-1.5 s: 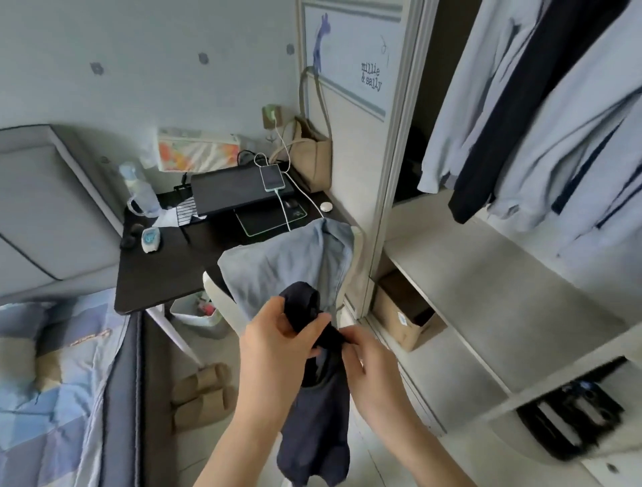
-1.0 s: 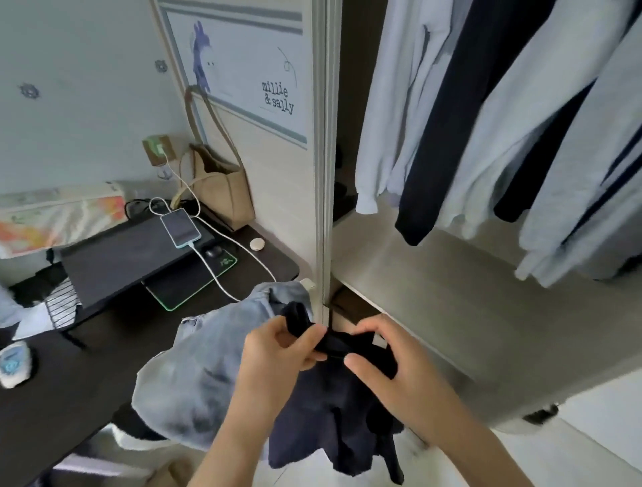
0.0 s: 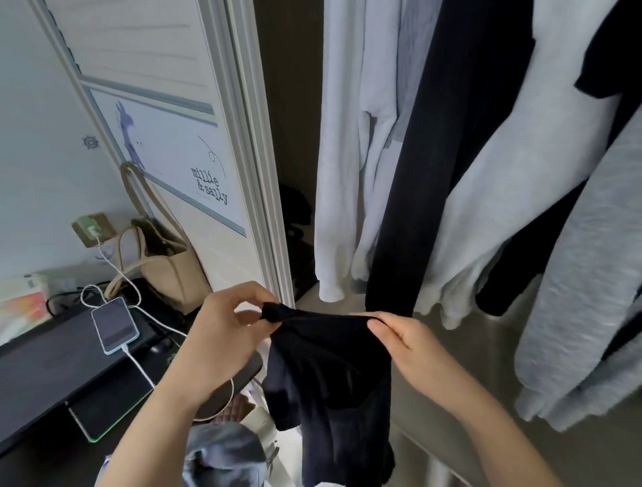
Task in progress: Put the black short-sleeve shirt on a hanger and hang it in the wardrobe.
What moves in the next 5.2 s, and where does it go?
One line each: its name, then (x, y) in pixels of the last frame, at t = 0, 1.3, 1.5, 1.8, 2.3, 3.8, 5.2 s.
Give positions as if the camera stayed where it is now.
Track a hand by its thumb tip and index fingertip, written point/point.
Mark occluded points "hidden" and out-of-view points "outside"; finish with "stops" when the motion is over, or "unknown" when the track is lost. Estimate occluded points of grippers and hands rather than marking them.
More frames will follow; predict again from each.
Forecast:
black short-sleeve shirt: (333, 402) (217, 164) (170, 122) (163, 63) outside (212, 193) (312, 317)
white wire hanger: hidden outside outside outside outside hidden (547, 66)
left hand: (276, 322)/(280, 319) (157, 29)/(150, 39) (146, 2)/(136, 15) outside outside (223, 18)/(197, 38) (310, 100)/(294, 133)
right hand: (367, 320)/(349, 323) (263, 30)/(245, 39) outside outside outside outside outside

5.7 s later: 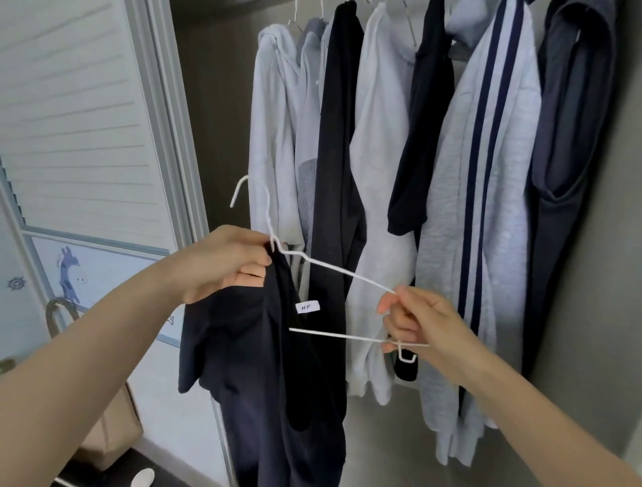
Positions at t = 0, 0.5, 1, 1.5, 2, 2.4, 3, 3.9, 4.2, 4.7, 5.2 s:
black short-sleeve shirt: (271, 397) (240, 396) (228, 390) (251, 415) (277, 397) (249, 395) (236, 362) (257, 220) (200, 175) (240, 160) (237, 141)
white wire hanger: (289, 266) (275, 214) (206, 226) (251, 270) (240, 255) (239, 248) (217, 207) (206, 36) (164, 8) outside outside
left hand: (270, 261)/(290, 255) (261, 214)/(242, 215) (194, 230)/(185, 231) (238, 271)/(237, 264) (185, 276)/(186, 291) (183, 268)/(194, 273) (140, 257)/(146, 261) (232, 214)/(232, 189) (172, 178)/(201, 155) unknown
right hand: (395, 284)/(374, 310) (364, 290)/(355, 266) (358, 343)/(354, 342) (355, 298)/(325, 288) (373, 285)/(359, 272) (333, 288)/(320, 260) (345, 232)/(332, 254) (298, 58)/(281, 80) (189, 36)/(192, 43) (206, 18)/(218, 25) (229, 32)/(246, 21)

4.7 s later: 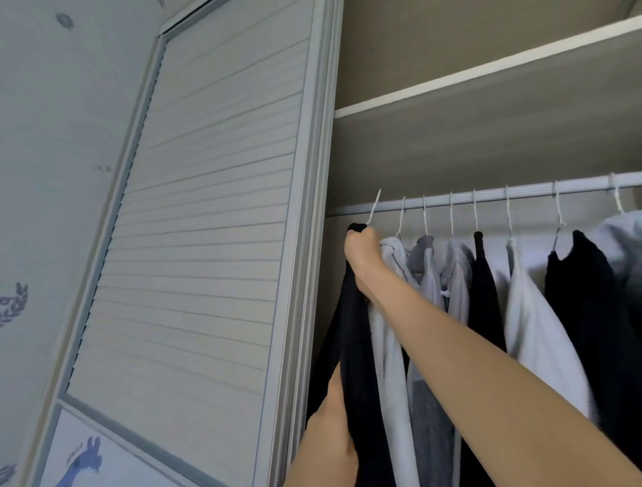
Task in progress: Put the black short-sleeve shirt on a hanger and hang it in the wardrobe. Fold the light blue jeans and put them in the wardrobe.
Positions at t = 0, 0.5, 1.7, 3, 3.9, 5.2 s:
black short-sleeve shirt: (356, 367) (354, 344) (351, 412) hidden hidden hidden
white wire hanger: (369, 221) (375, 220) (363, 248) hidden hidden hidden
right hand: (350, 234)/(352, 237) (353, 239)/(364, 232) (364, 438)/(361, 390) unknown

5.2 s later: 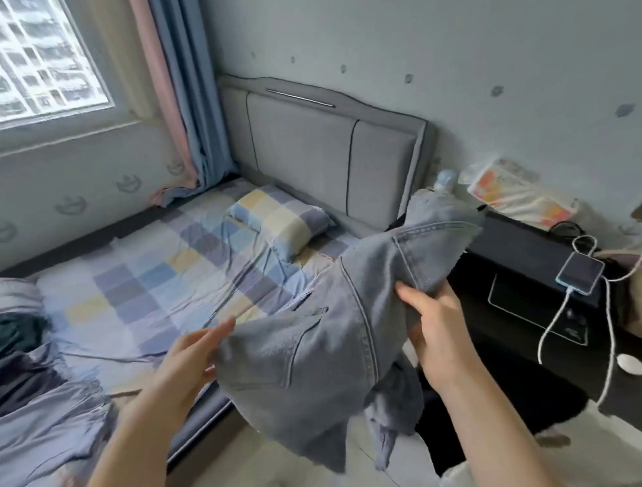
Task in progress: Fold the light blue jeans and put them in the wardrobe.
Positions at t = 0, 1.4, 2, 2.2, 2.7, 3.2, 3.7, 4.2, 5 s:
light blue jeans: (336, 341) (192, 286) (218, 301) (232, 295) (245, 283) (202, 294) (184, 323) (172, 327) (193, 315)
left hand: (238, 323)/(246, 335) (132, 165)/(133, 167) (167, 221)/(169, 211) (165, 269)/(171, 279) (169, 251)/(163, 258) (155, 244)/(142, 250) (98, 251)/(85, 264) (56, 351)/(34, 342) (41, 260)/(33, 283)
right hand: (393, 284)/(398, 259) (192, 202)/(190, 196) (211, 238)/(207, 239) (217, 217)/(211, 219) (239, 207)/(236, 206) (254, 254)/(243, 257) (232, 263)/(224, 272) (214, 247)/(215, 241) (191, 180)/(192, 186)

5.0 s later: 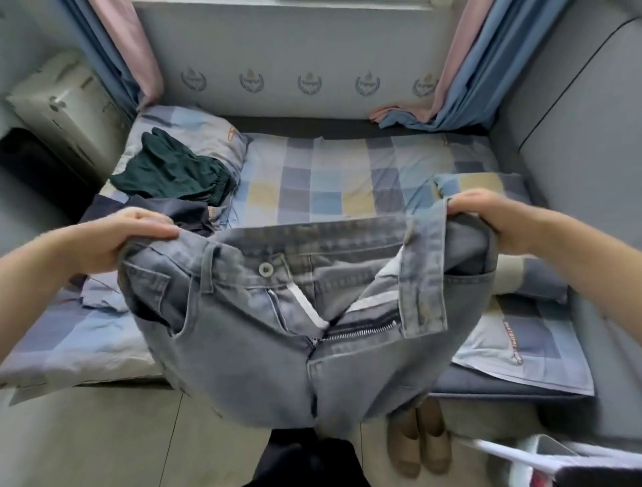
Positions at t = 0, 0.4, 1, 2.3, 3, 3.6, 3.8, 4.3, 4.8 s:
light blue jeans: (311, 331) (331, 312) (321, 265) (328, 291) (316, 283) (312, 291) (317, 285) (318, 289) (322, 291)
left hand: (177, 243)/(170, 249) (221, 194)/(214, 192) (253, 144)/(252, 145) (247, 316)/(251, 321) (263, 383)/(259, 385) (238, 407)/(237, 409) (238, 408)/(234, 407) (320, 361)/(321, 358) (318, 358)/(311, 359)
right hand: (435, 211)/(429, 224) (397, 167)/(412, 178) (376, 152)/(382, 151) (318, 310)/(317, 313) (307, 373)/(310, 372) (313, 417)/(311, 414) (335, 397)/(332, 398) (375, 356)/(377, 362) (389, 368)/(390, 370)

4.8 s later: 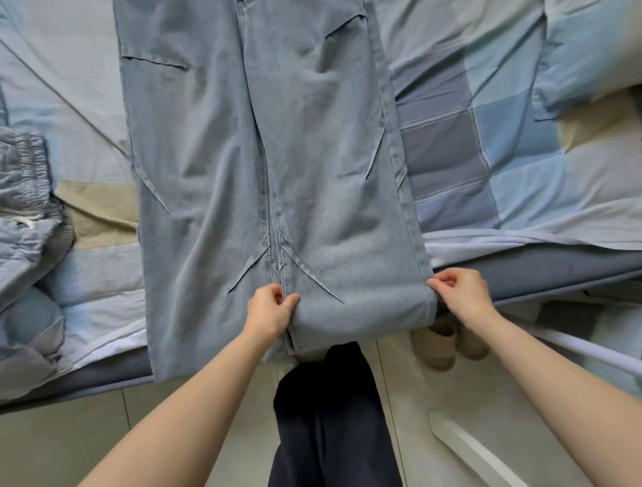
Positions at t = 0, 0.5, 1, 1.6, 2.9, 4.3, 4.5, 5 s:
light blue jeans: (269, 161) (272, 161) (272, 172) (258, 178) (277, 163) (227, 151) (223, 157) (219, 143)
left hand: (293, 295)/(279, 306) (314, 338)/(316, 335) (312, 373)/(318, 358) (296, 378)/(276, 322) (271, 137)/(270, 115) (161, 136)/(159, 117) (170, 155)/(160, 144) (145, 145)/(153, 139)
right hand: (428, 282)/(432, 284) (430, 290)/(428, 302) (421, 356)/(420, 344) (446, 357)/(435, 324) (399, 83)/(406, 100) (140, 38)/(144, 33) (145, 45)/(123, 43) outside

